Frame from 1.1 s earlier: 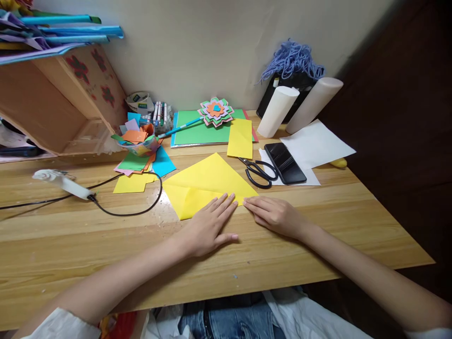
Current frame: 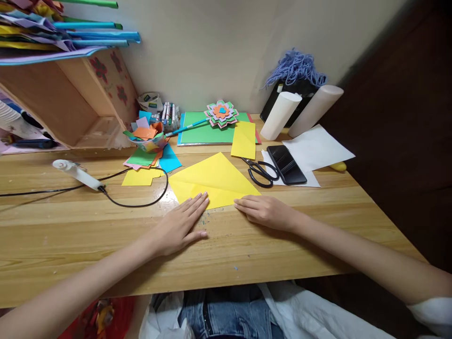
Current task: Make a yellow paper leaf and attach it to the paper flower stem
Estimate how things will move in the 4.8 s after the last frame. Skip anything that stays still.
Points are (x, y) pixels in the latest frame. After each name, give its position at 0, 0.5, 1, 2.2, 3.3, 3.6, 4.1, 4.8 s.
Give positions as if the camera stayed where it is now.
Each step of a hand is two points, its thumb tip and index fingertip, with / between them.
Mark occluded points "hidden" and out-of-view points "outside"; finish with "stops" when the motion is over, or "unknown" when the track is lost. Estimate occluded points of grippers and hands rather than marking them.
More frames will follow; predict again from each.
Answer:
large creased yellow paper sheet: (213, 182) (214, 182) (214, 184) (225, 161) (212, 171) (209, 186) (208, 184) (211, 177)
left hand: (206, 236)/(212, 202) (204, 236)/(209, 201) (193, 230)/(196, 209) (205, 189)/(202, 175) (191, 167)/(181, 145) (192, 185)/(203, 176) (192, 171)/(187, 151) (183, 206)/(183, 199)
right hand: (246, 211)/(235, 209) (277, 207)/(265, 202) (273, 203)/(264, 201) (228, 191)/(232, 183) (235, 195)/(239, 174) (232, 225)/(226, 206) (245, 213)/(227, 205) (248, 202)/(229, 198)

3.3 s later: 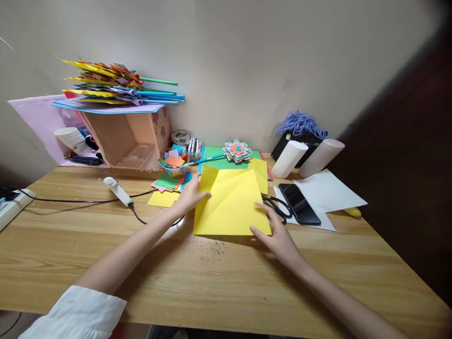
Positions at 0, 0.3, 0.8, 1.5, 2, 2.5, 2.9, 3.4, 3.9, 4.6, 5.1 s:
large creased yellow paper sheet: (230, 201) (227, 214) (226, 212) (229, 207) (225, 200) stops
left hand: (211, 194)/(205, 174) (210, 212)/(221, 204) (212, 198)/(209, 180) (202, 230)/(202, 224) (201, 227)/(199, 224) (199, 219)/(196, 222) (199, 218)/(194, 221) (200, 219)/(192, 223) (198, 220)/(194, 219) (192, 213)/(196, 218) (196, 220)/(191, 224)
right hand: (253, 226)/(255, 207) (248, 258)/(242, 237) (261, 247)/(243, 236) (264, 236)/(245, 229) (245, 211)/(248, 216) (238, 203)/(244, 206) stops

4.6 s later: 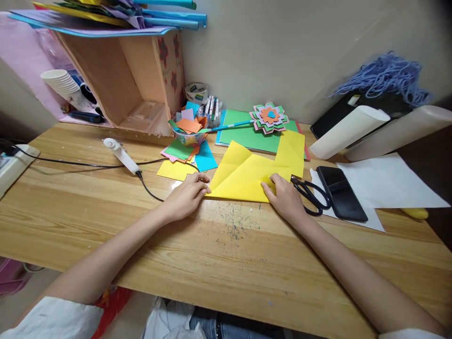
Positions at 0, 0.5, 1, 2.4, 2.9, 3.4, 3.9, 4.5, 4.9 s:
left hand: (207, 190)/(211, 195) (211, 199)/(205, 201) (209, 197)/(205, 201) (211, 197)/(211, 194) (212, 197)/(212, 194) (217, 198)/(212, 198) (216, 196)/(211, 200) (211, 196)/(215, 192) (211, 201)/(234, 196)
right hand: (264, 184)/(269, 187) (263, 184)/(269, 186) (264, 184)/(269, 188) (227, 232)/(214, 207) (252, 223)/(237, 204) (264, 183)/(271, 175) (266, 182)/(273, 175) (266, 182)/(265, 181) (265, 184)/(256, 184)

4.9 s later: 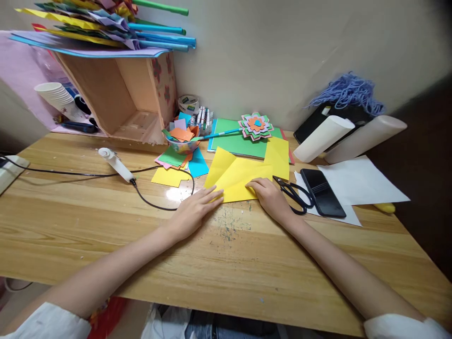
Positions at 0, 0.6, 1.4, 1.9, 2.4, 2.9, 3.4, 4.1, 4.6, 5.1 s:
large creased yellow paper sheet: (235, 176) (236, 177) (237, 178) (237, 179) (237, 179) (241, 177) (247, 193) (243, 188) stops
left hand: (205, 206)/(226, 200) (207, 210)/(224, 201) (195, 218)/(206, 206) (193, 219)/(206, 206) (192, 218)/(207, 207) (241, 201)/(235, 177) (217, 198)/(229, 202) (231, 200)/(222, 204) (229, 198)/(211, 199) (230, 197)/(209, 198)
right hand: (254, 187)/(246, 187) (232, 227)/(227, 200) (256, 214)/(262, 194) (224, 228)/(213, 208) (273, 212)/(263, 198) (288, 208)/(285, 186) (277, 223)/(265, 204) (276, 220)/(275, 223) (272, 217)/(280, 223) (272, 216)/(280, 222)

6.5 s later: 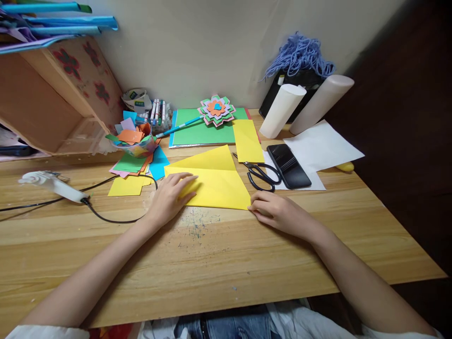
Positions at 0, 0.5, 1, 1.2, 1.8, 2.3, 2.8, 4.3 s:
left hand: (193, 192)/(198, 179) (234, 234)/(246, 210) (239, 240)/(246, 210) (238, 240)/(245, 209) (237, 241)/(246, 210) (213, 223)/(224, 200) (191, 198)/(182, 174) (208, 207)/(216, 194)
right hand: (257, 210)/(254, 216) (255, 211)/(254, 217) (253, 212)/(246, 214) (255, 213)/(253, 217) (256, 216)/(252, 215) (250, 217)/(246, 218) (242, 213)/(240, 208) (234, 214)/(223, 210)

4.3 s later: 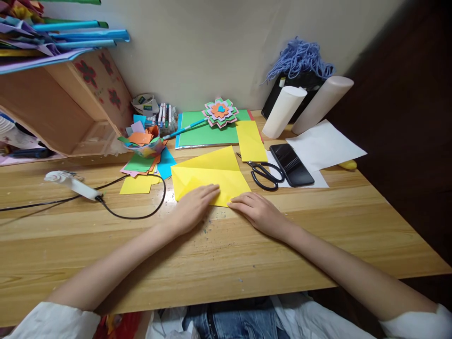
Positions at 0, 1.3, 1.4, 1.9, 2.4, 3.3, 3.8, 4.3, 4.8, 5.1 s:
left hand: (214, 204)/(221, 192) (200, 199)/(197, 175) (198, 198)/(191, 176) (199, 201)/(188, 191) (196, 197)/(180, 202) (196, 198)/(187, 187) (209, 216)/(224, 207) (221, 236)/(232, 211) (185, 228)/(197, 208) (184, 226)/(196, 209)
right hand: (239, 210)/(228, 207) (243, 205)/(232, 204) (242, 204)/(235, 200) (236, 208)/(245, 205) (241, 203)/(249, 205) (248, 205)/(238, 205) (246, 212)/(234, 209) (245, 212)/(234, 209) (246, 211)/(235, 208) (213, 218)/(202, 209)

